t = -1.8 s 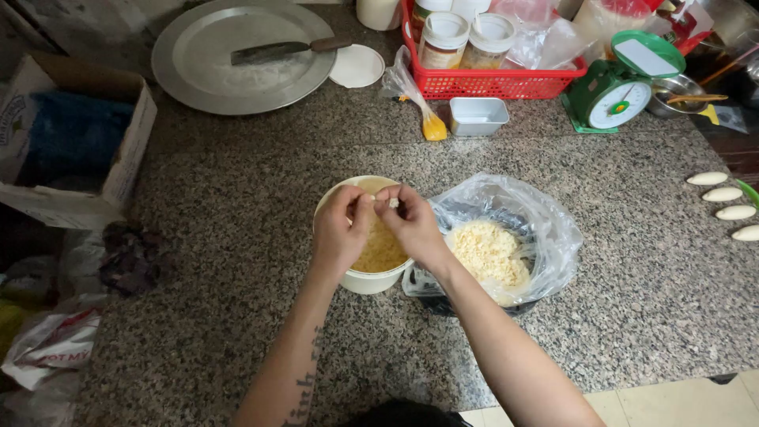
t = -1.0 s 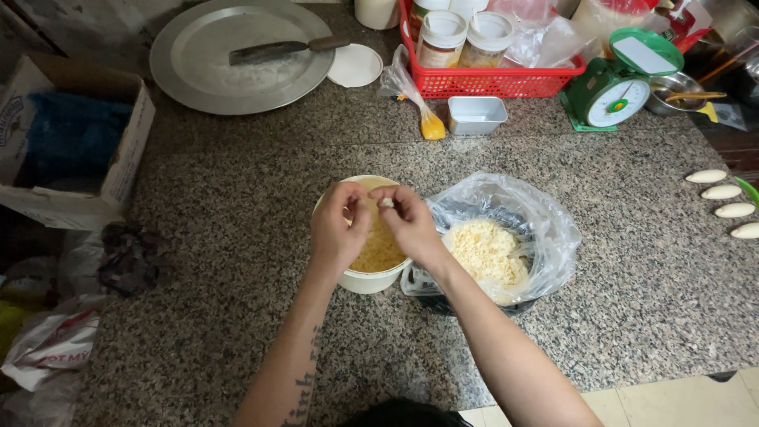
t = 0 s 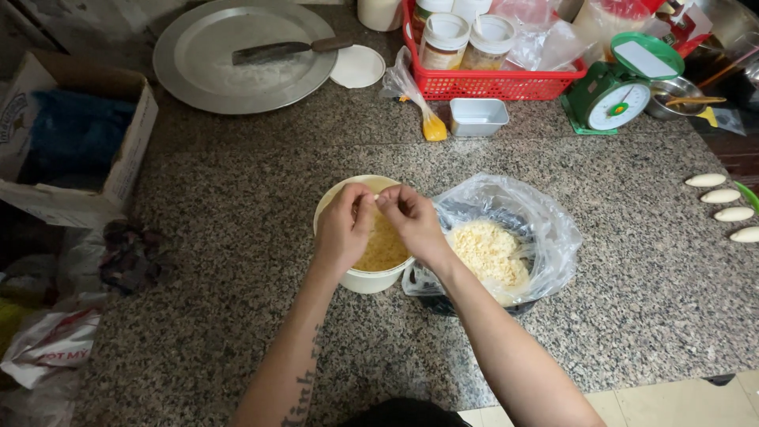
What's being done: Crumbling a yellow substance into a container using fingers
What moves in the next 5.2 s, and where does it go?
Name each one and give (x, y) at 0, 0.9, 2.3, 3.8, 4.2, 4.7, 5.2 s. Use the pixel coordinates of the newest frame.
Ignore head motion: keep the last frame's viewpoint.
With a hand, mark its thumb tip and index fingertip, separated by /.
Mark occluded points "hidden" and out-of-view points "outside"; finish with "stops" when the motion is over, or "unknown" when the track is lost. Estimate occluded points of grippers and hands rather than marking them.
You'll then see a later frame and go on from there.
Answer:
right hand: (378, 200)/(376, 199) (381, 195)/(377, 200) (385, 194)/(380, 200) (386, 195)/(373, 183) (390, 200)/(381, 185) (385, 202)/(375, 198) (382, 199)/(376, 203)

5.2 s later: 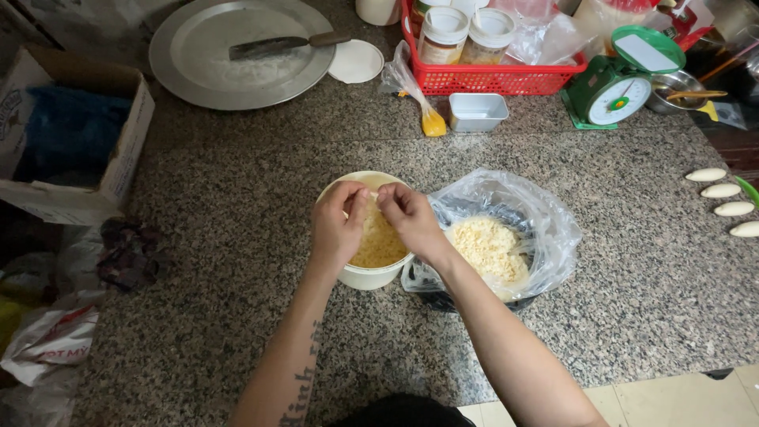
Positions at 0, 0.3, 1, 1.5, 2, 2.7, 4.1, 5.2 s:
left hand: (365, 189)/(366, 189) (349, 184)/(356, 184) (356, 187)/(360, 188) (360, 189)/(361, 190) (379, 202)/(379, 199) (374, 200)/(370, 192) (361, 189)/(363, 189) (371, 193)/(368, 189)
right hand: (380, 196)/(374, 199) (389, 187)/(384, 189) (383, 194)/(378, 197) (384, 190)/(380, 195) (385, 191)/(382, 184) (388, 192)/(388, 181) (382, 192)/(381, 194) (373, 199)/(370, 197)

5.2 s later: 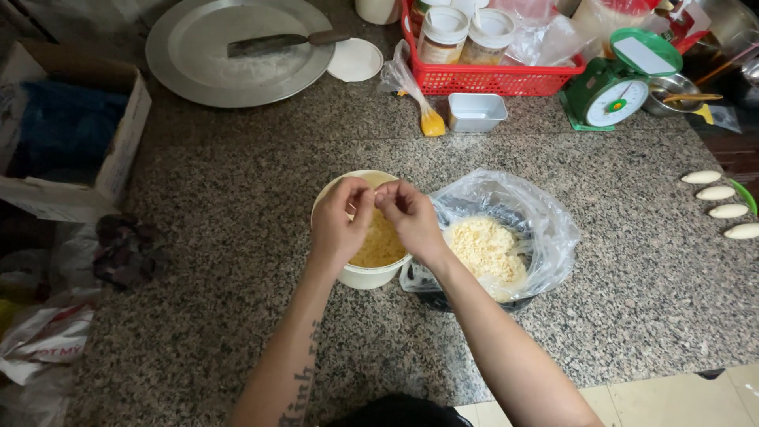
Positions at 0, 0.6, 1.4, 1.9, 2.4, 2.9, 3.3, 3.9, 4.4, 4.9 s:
small clump of pale yellow shreds: (375, 196) (380, 197) (378, 197) (393, 203) (372, 192) (372, 193) (374, 196) (373, 192) (372, 192) (386, 200)
left hand: (371, 192)/(369, 188) (375, 197)/(375, 197) (375, 193)/(370, 186) (391, 217)/(388, 195) (365, 194)/(366, 191) (368, 196)/(366, 194) (368, 198)/(367, 198) (370, 195)/(368, 194) (354, 189)/(355, 192) (381, 204)/(379, 195)
right hand: (374, 198)/(371, 196) (388, 194)/(384, 180) (376, 195)/(372, 199) (429, 169)/(385, 177) (386, 188)/(378, 189) (371, 197)/(369, 199) (378, 197)/(372, 204) (378, 194)/(375, 203) (383, 193)/(379, 200) (395, 207)/(389, 174)

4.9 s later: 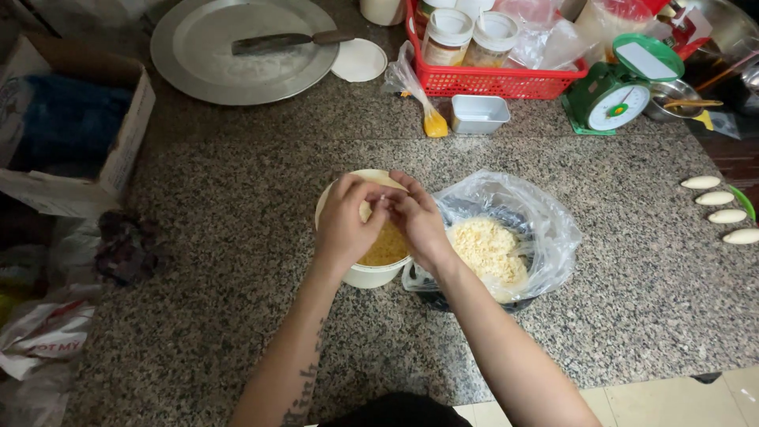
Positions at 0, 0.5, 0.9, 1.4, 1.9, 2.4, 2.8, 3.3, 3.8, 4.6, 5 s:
small clump of pale yellow shreds: (387, 200) (381, 195) (376, 195) (374, 191) (378, 197) (373, 198) (394, 208) (375, 197) (378, 191) stops
left hand: (382, 204)/(380, 195) (376, 197)/(376, 194) (369, 192)/(371, 192) (361, 186)/(361, 188) (373, 193)/(371, 192) (361, 194)/(357, 188) (391, 212)/(386, 206) (373, 191)/(369, 191) (376, 193)/(370, 194) (371, 191)/(368, 192) (357, 186)/(357, 189)
right hand: (396, 207)/(390, 174) (383, 198)/(385, 184) (385, 194)/(379, 197) (388, 193)/(383, 200) (381, 197)/(379, 200) (380, 198)/(379, 191) (414, 182)/(397, 167) (378, 199)/(375, 200) (381, 195)/(377, 198) (379, 199)/(376, 200) (388, 192)/(384, 195)

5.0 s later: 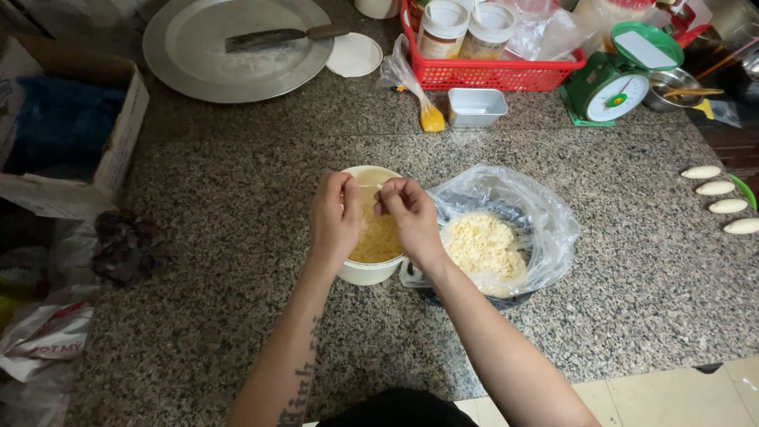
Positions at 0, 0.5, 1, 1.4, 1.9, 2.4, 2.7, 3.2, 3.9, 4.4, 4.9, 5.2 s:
clump of pale yellow shreds: hidden hidden hidden hidden hidden hidden hidden hidden (472, 232) (490, 221) (431, 191) (398, 201)
left hand: (354, 182)/(353, 185) (361, 185)/(360, 187) (371, 191)/(368, 190) (359, 182)/(358, 189) (363, 188)/(360, 189) (347, 176)/(348, 178) (352, 181)/(347, 184) (359, 171)/(358, 173) (356, 180)/(353, 185) (383, 201)/(374, 205) (380, 195)/(376, 186) (392, 208)/(390, 199)
right hand: (386, 187)/(382, 190) (387, 188)/(382, 193) (378, 192)/(376, 195) (388, 184)/(384, 189) (375, 194)/(372, 197) (390, 181)/(380, 192) (368, 201)/(380, 187) (451, 174)/(446, 180) (480, 231)/(474, 229) (493, 215)/(487, 213) (434, 175)/(418, 176) (397, 194)/(391, 190)

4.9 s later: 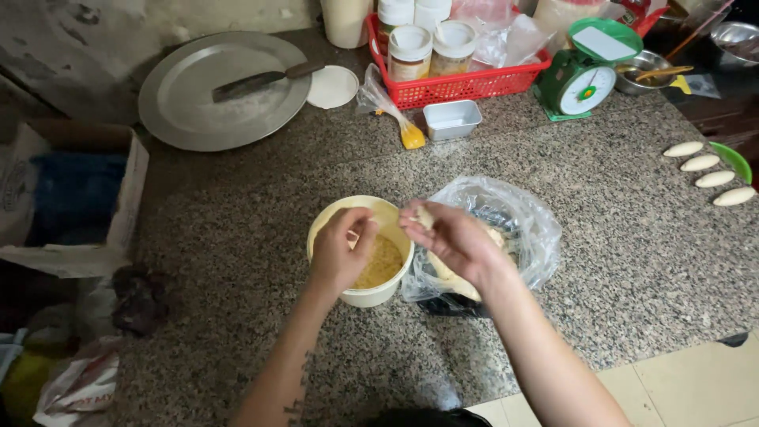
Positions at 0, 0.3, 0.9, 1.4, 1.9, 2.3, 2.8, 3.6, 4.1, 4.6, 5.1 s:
clump of pale yellow shreds: (422, 218) (391, 229) (388, 218) (390, 219) (405, 215) (400, 223) (400, 222) (409, 213) (406, 218) (399, 224) (397, 227)
left hand: (373, 225)/(369, 216) (384, 237)/(383, 229) (379, 210)/(380, 213) (377, 217)/(377, 219) (365, 211)/(368, 212) (382, 219)/(380, 218) (383, 218)/(380, 217) (360, 212)/(364, 214) (368, 213)/(369, 215) (384, 221)/(381, 221) (375, 217)/(377, 221)
right hand: (424, 204)/(409, 204) (391, 221)/(386, 217) (387, 220)/(382, 221) (384, 216)/(382, 221) (396, 215)/(393, 215) (385, 220)/(382, 219) (391, 217)/(386, 216) (409, 211)/(400, 214) (403, 216)/(397, 218) (412, 210)/(394, 196) (405, 223)/(393, 200)

